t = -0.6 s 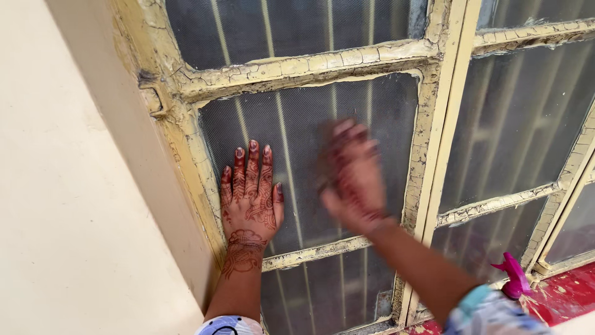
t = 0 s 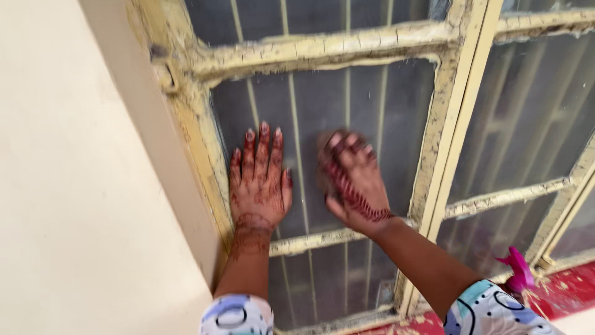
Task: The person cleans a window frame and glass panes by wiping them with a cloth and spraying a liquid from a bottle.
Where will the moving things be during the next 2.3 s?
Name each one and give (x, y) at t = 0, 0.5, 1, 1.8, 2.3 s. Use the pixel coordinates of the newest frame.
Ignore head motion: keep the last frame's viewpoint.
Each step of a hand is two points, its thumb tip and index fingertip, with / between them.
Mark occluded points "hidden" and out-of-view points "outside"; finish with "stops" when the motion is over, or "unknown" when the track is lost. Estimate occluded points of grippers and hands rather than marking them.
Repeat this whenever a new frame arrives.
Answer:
small brown cleaning cloth: (333, 156) (352, 160) (330, 173) (332, 107) outside
left hand: (285, 171)/(276, 131) (287, 167)/(277, 127) (284, 166)/(274, 127) (285, 164)/(272, 124) (271, 7)/outside
right hand: (335, 195)/(330, 156) (350, 191)/(358, 151) (340, 194)/(340, 152) (341, 141)/(327, 116) (335, 29)/outside

